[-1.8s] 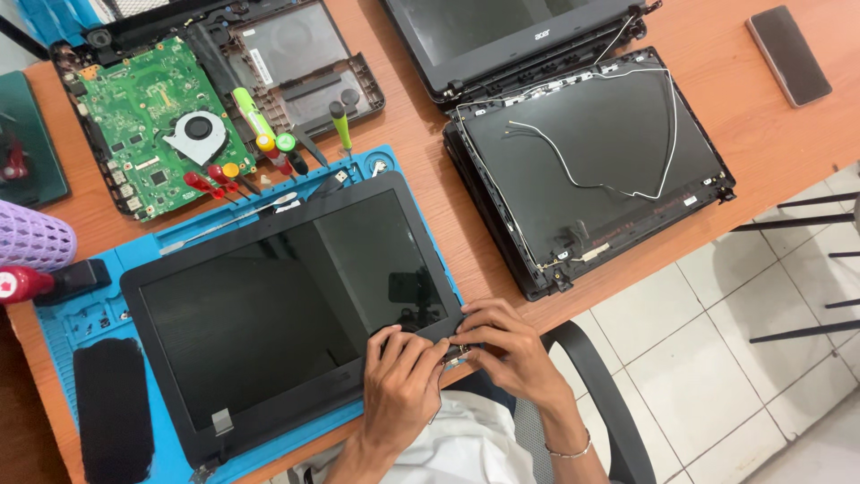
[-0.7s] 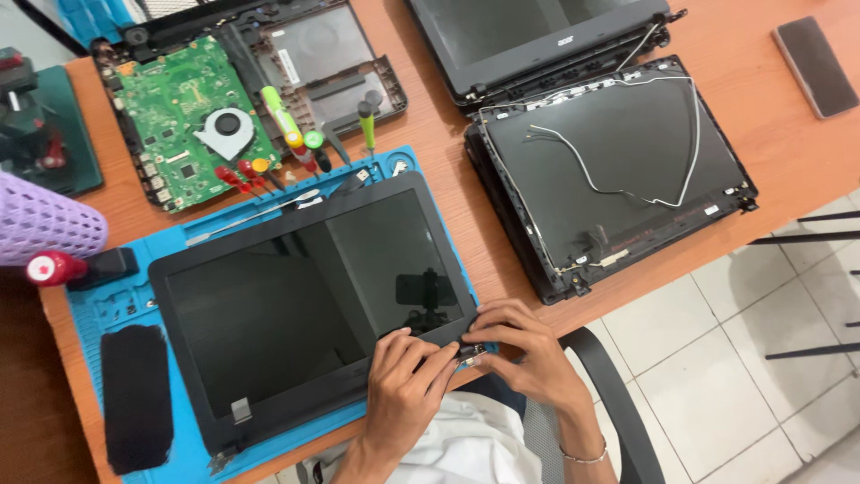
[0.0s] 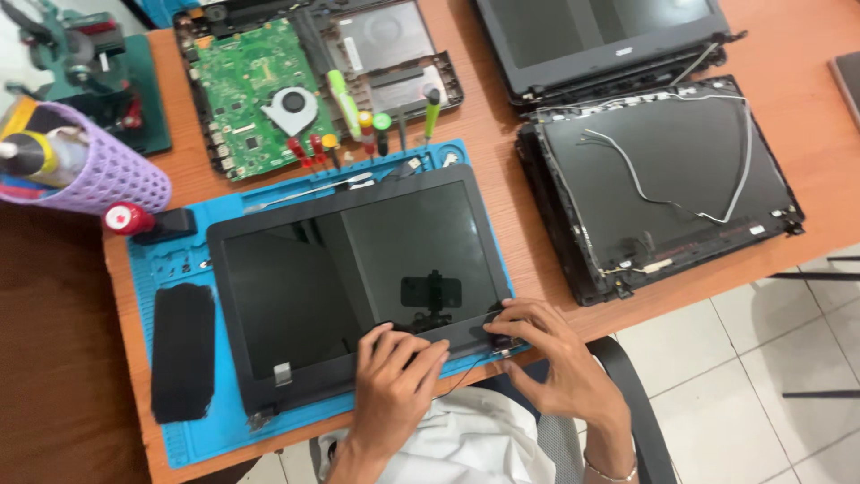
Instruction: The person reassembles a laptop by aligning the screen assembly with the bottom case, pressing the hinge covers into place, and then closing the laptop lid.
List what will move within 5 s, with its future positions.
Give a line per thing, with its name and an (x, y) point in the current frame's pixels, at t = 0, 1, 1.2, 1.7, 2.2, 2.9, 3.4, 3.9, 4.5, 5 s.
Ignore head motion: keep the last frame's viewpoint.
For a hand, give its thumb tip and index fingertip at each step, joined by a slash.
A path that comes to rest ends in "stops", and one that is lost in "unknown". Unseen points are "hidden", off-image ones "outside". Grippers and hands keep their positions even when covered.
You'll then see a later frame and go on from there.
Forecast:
black ASUS laptop screen assembly: (359, 288) (359, 288) (359, 288) (359, 288) (359, 288) (359, 288) (361, 307) (362, 296) stops
left hand: (443, 358)/(443, 346) (228, 432)/(234, 402) (249, 437)/(238, 406) (267, 421)/(264, 403) (266, 426)/(262, 409) (236, 352)/(213, 327) (248, 338)/(219, 327) (242, 330)/(220, 323) (234, 329)/(220, 321) (230, 261)/(230, 257)
right hand: (507, 368)/(490, 331) (346, 404)/(342, 371) (299, 417)/(294, 392) (287, 416)/(286, 399) (287, 420)/(285, 405) (454, 280)/(471, 243) (474, 280)/(487, 246) (476, 265)/(485, 238) (475, 258)/(484, 224) (478, 194)/(480, 174)

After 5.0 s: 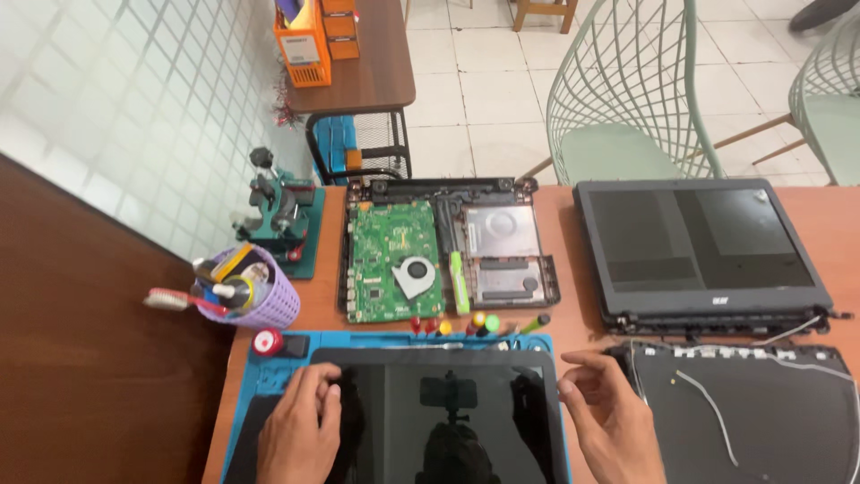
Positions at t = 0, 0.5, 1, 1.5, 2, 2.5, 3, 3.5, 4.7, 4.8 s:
green motherboard with fan: (396, 259) (396, 259) (386, 224) (382, 236) (380, 199) (458, 175) (630, 348) (780, 388) outside outside
left hand: (336, 384)/(334, 378) (351, 258)/(337, 239) (344, 218)/(330, 208) (334, 228)/(335, 230) (326, 185)/(326, 188) (382, 148)/(386, 153) (565, 313)/(559, 313) (718, 346)/(711, 349) (841, 336)/(824, 333) (841, 345)/(824, 342)
right hand: (564, 385)/(568, 365) (473, 249)/(479, 230) (437, 235)/(449, 207) (434, 244)/(439, 225) (443, 211)/(445, 192) (568, 203)/(558, 174) (754, 407)/(728, 362) outside outside outside

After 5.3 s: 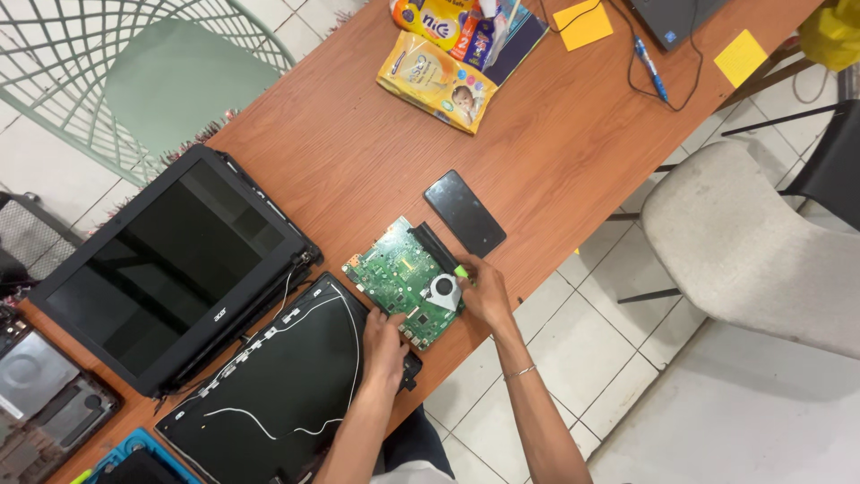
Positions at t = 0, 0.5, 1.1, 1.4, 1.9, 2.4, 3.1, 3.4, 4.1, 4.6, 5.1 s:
green motherboard with fan: (407, 282) (403, 280) (408, 281) (409, 281) (408, 283) (410, 282) (469, 306) stops
black and copper laptop bottom case: (38, 397) (38, 397) (38, 397) (38, 397) (38, 397) (38, 397) (38, 397) (38, 397) (38, 397) (114, 438) (80, 433)
left hand: (402, 314)/(382, 303) (400, 307)/(391, 293) (402, 307)/(381, 295) (398, 302)/(373, 292) (399, 306)/(376, 294) (395, 308)/(375, 293) (309, 387)/(320, 374) (259, 435)/(281, 430) outside outside outside
right hand: (459, 278)/(458, 258) (453, 276)/(450, 257) (463, 267)/(453, 247) (459, 274)/(454, 251) (457, 265)/(451, 248) (468, 270)/(459, 250) (398, 361)/(395, 341) (355, 408)/(353, 386) (205, 473)/(208, 446) (164, 444)/(171, 412) (130, 433)/(128, 415)

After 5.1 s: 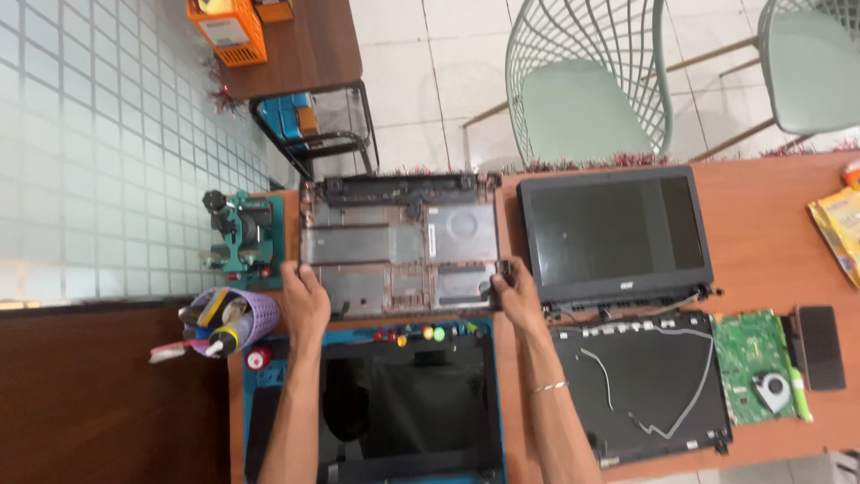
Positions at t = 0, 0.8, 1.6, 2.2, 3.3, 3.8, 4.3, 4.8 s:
black ASUS laptop screen assembly: (396, 409) (396, 409) (396, 409) (396, 409) (417, 376) (417, 409) (431, 431) (436, 451)
black and copper laptop bottom case: (400, 247) (393, 357) (399, 446) (400, 470) (390, 443) (394, 465) outside (398, 477)
left hand: (305, 265)/(302, 265) (264, 367)/(275, 361) (275, 425)/(285, 417) (288, 453)/(299, 434) (284, 446)/(286, 430) (288, 462)/(290, 443) (292, 479)/(296, 456) (298, 477)/(302, 453)
right hand: (494, 276)/(495, 262) (532, 369)/(519, 353) (520, 435)/(508, 412) (521, 459)/(509, 450) (500, 372)/(508, 356) (510, 396)/(510, 378) (540, 423)/(550, 403) (563, 433)/(578, 411)

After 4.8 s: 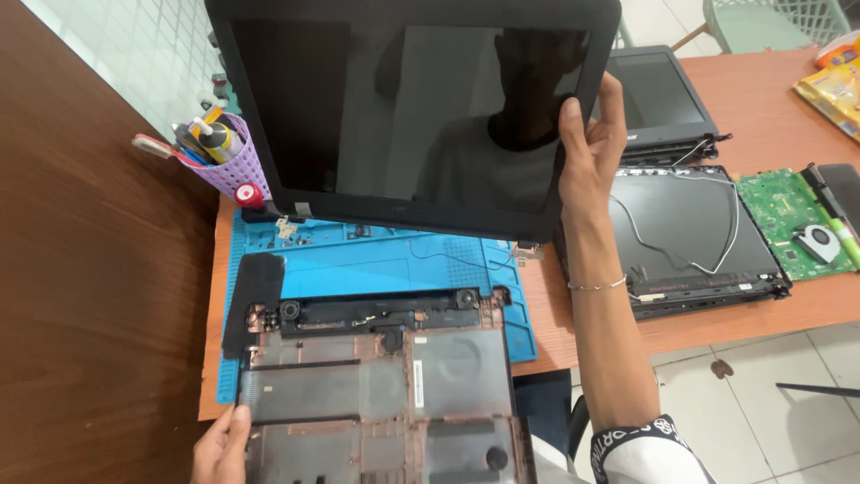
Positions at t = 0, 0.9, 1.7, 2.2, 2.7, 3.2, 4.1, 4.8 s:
black ASUS laptop screen assembly: (414, 114) (408, 118) (398, 128) (373, 163) (372, 170) (370, 170) (404, 163) (409, 174)
black and copper laptop bottom case: (380, 397) (408, 307) (403, 278) stops
left hand: (244, 412)/(253, 395) (295, 312)/(304, 326) (240, 231)/(249, 239) (256, 157)/(262, 157) (266, 151)/(259, 137) (273, 153)/(258, 131) (281, 169)/(273, 143) (282, 179)/(268, 151)
right hand: (566, 101)/(578, 68) (553, 97)/(560, 69) (528, 104)/(533, 83) (509, 114)/(509, 98) (505, 131)/(508, 125) (512, 137)/(516, 128) (495, 145)/(510, 121) (506, 161)/(519, 137)

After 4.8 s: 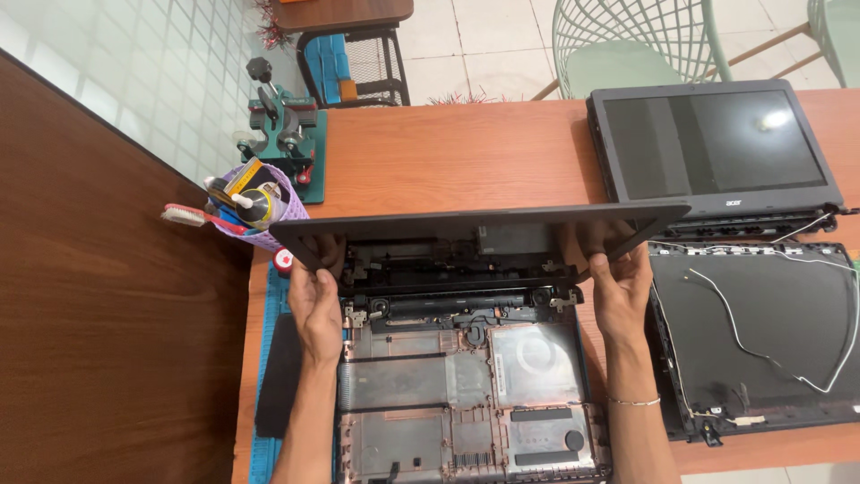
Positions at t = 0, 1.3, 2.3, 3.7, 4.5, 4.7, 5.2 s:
black ASUS laptop screen assembly: (470, 251) (441, 270) (428, 235) (429, 231) (428, 239) (438, 241) (434, 246)
left hand: (326, 273)/(311, 232) (313, 275)/(300, 253) (313, 253)/(315, 261) (314, 249)/(316, 252) (313, 253)/(298, 226) stops
right hand: (593, 255)/(611, 222) (580, 264)/(586, 247) (540, 322)/(548, 315) (543, 310)/(550, 309) (586, 298)/(596, 275) (580, 272)/(593, 245) (567, 267)/(573, 255)

